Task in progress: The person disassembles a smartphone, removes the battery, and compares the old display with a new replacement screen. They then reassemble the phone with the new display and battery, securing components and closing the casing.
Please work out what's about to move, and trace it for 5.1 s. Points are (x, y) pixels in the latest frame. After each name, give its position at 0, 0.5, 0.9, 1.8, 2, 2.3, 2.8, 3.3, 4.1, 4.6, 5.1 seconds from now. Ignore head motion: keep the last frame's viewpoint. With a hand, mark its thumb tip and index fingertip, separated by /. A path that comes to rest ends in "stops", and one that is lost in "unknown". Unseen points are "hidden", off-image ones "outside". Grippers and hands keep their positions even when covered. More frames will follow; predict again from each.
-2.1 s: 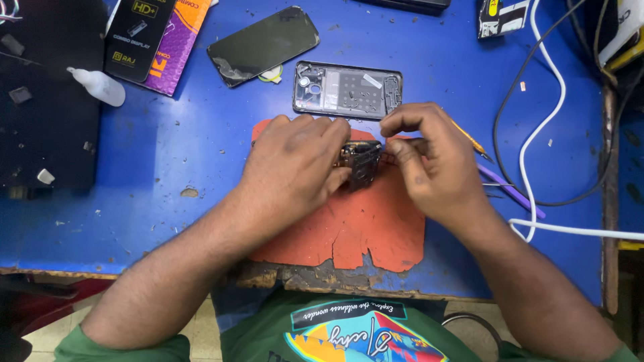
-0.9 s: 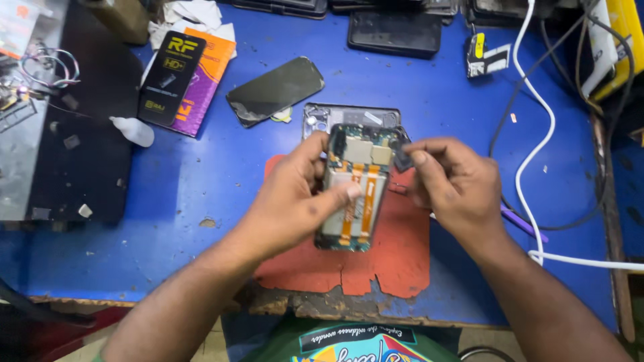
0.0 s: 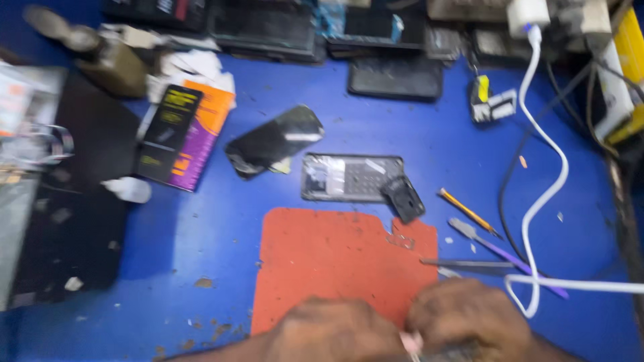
opened phone chassis: (443, 354) (354, 228) (327, 233) (358, 245) (352, 279) (343, 279) (339, 275) (322, 272) stops
metal tweezers: (471, 264) (471, 264) (471, 264) (471, 264) (471, 264) (471, 264) (471, 264) (471, 264) (403, 240) (372, 252) (377, 260)
small metal blade: (449, 273) (449, 273) (449, 273) (436, 246) (433, 239) (426, 222) (418, 222) (387, 266) hidden hidden hidden
left hand: (378, 336)/(388, 300) (369, 267)/(375, 216) (278, 213)/(362, 205) (360, 273)/(372, 209) (359, 321)/(373, 254) (347, 319)/(362, 256) (334, 314)/(353, 252) (377, 277)/(374, 270) (365, 253)/(369, 245) (360, 249)/(360, 250) (373, 268)/(363, 269)
right hand: outside/(432, 343) (384, 289)/(380, 273) (472, 196)/(484, 207) (448, 275)/(454, 263) (437, 245)/(444, 238) (441, 231)/(437, 219) (434, 229)/(428, 220) (394, 273)/(398, 258) (409, 239)/(397, 222) (379, 258)/(367, 230) (380, 260)/(380, 270)

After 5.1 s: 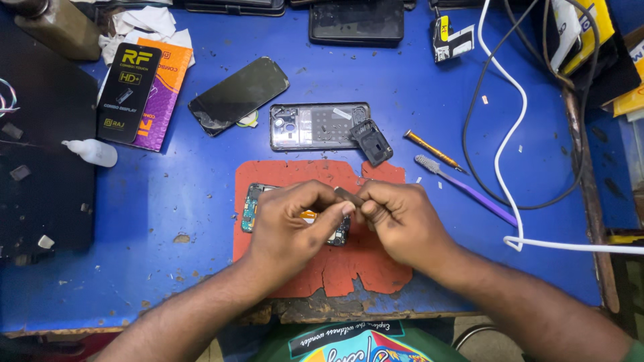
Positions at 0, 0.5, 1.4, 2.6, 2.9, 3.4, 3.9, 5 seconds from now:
opened phone chassis: (297, 213) (297, 213) (297, 213) (319, 189) (352, 184) (348, 185) (346, 184) (346, 192)
metal tweezers: (349, 197) (353, 206) (461, 170) stops
small metal blade: hidden hidden (356, 205) hidden hidden (352, 177) (351, 177) (343, 185)
left hand: (347, 206)/(337, 208) (348, 218)/(344, 217) (348, 207)/(346, 200) (318, 198)/(307, 123) (332, 201)/(323, 128) (326, 188)/(331, 129) (339, 208)/(335, 127) (358, 227)/(351, 151)
right hand: (357, 203)/(359, 214) (366, 208)/(375, 239) (366, 211)/(364, 183) (411, 166)/(412, 147) (404, 171)/(404, 159) (362, 189)/(363, 175) (363, 184)/(358, 173) (355, 192)/(356, 180)

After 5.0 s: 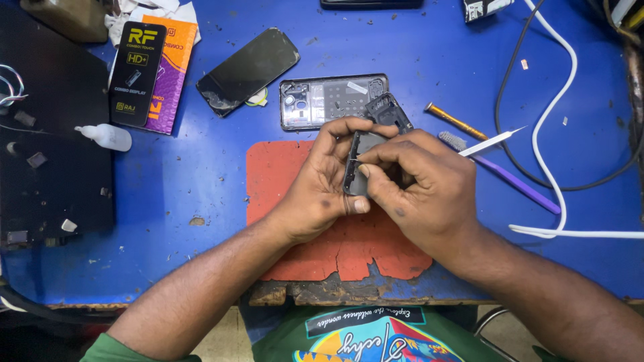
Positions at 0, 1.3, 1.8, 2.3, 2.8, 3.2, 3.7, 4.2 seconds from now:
opened phone chassis: (362, 168) (373, 175) (371, 174) (369, 176) (366, 171) (369, 167) (374, 167) (375, 165)
small metal blade: (358, 161) (375, 141) (370, 146) (364, 152) (359, 157) (356, 164) (354, 173) hidden
right hand: (372, 168)/(373, 155) (384, 147)/(387, 134) (379, 151)/(382, 138) (375, 157)/(378, 145) (373, 166)/(374, 153) (370, 172)/(370, 159) (367, 181)/(367, 168) (358, 192)/(363, 183)

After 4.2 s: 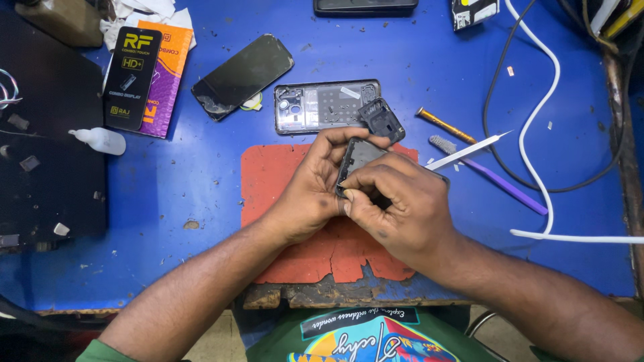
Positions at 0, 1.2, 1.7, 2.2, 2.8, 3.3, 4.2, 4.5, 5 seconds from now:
opened phone chassis: (366, 169) (367, 217) (364, 209) (362, 211) (346, 209) (344, 199) (331, 175) stops
small metal blade: hidden hidden hidden hidden (343, 163) (330, 180) hidden hidden hidden
left hand: (365, 205)/(365, 133) (326, 174)/(378, 133) (329, 150)/(381, 164) (332, 154)/(380, 168) (320, 148)/(371, 176) (318, 139)/(367, 149) (294, 121)/(354, 115) (291, 120)/(350, 115) (304, 119)/(360, 121)
right hand: (350, 195)/(354, 186) (354, 168)/(358, 156) (364, 151)/(367, 141) (358, 158)/(361, 149) (351, 168)/(353, 157) (339, 188)/(341, 177) (312, 236)/(310, 226) (308, 242)/(308, 233) (317, 245)/(302, 238)

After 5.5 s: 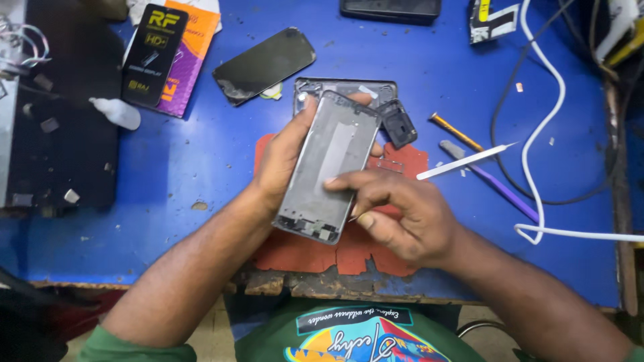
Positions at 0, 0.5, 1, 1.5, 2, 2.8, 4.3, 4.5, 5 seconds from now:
opened phone chassis: (329, 167) (395, 110) (372, 135) (384, 174) (385, 176) (391, 161) (379, 212) (377, 213) (362, 212)
small metal blade: (353, 219) (411, 171) (389, 175) (405, 132) (400, 136) hidden hidden hidden hidden
left hand: (303, 99)/(365, 104) (312, 145)/(339, 76) (340, 169)/(335, 79) (374, 211)/(379, 123) (378, 208)/(385, 126) (366, 188)/(381, 121) (350, 164)/(397, 124) (349, 164)/(396, 129) (340, 141)/(383, 154)
right hand: (369, 213)/(366, 209) (410, 174)/(411, 162) (387, 176)/(391, 167) (397, 142)/(402, 134) (392, 147)/(397, 137) (360, 183)/(366, 171) (372, 160)/(380, 149) (370, 164)/(376, 152) (371, 159)/(375, 151)

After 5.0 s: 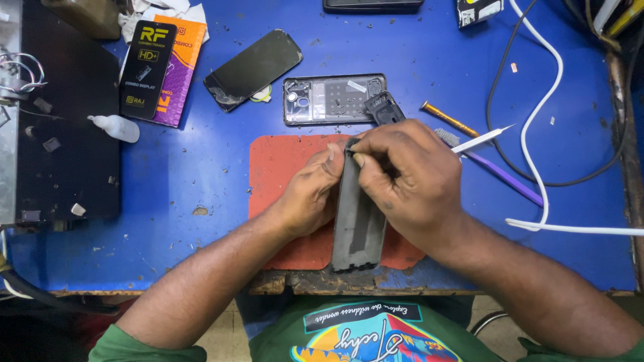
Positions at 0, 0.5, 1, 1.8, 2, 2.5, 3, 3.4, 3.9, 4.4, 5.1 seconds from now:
opened phone chassis: (359, 209) (344, 201) (335, 180) (330, 175) (331, 176) (299, 160) (289, 161) (290, 160) (297, 142) (238, 122) (273, 144)
metal tweezers: (474, 142) (474, 142) (474, 142) (474, 142) (474, 142) (474, 142) (462, 150) (484, 113) (456, 84) stops
small metal blade: hidden (338, 158) (309, 206) (334, 192) (339, 189) (353, 181) (360, 203) stops
purple toothbrush: (490, 167) (490, 167) (490, 167) (490, 167) (490, 167) (490, 167) (490, 167) (490, 167) (397, 132) (332, 220) (328, 98)
left hand: (331, 140)/(379, 150) (326, 129)/(373, 138) (314, 115)/(367, 123) (305, 112)/(358, 121) (308, 111)/(359, 122) (261, 94)/(318, 97) (242, 87)/(303, 83) (242, 92)/(306, 80) (240, 97)/(303, 70) (125, 93)/(206, 39) (178, 115)/(277, 71)
right hand: (362, 156)/(364, 147) (349, 162)/(352, 152) (322, 211)/(324, 201) (312, 245)/(305, 235) (315, 244)/(301, 235) (373, 195)/(364, 180) (481, 175)/(495, 149) (519, 160)/(507, 130) (402, 151)/(401, 127) (345, 238)/(333, 224) (347, 123)/(353, 121)

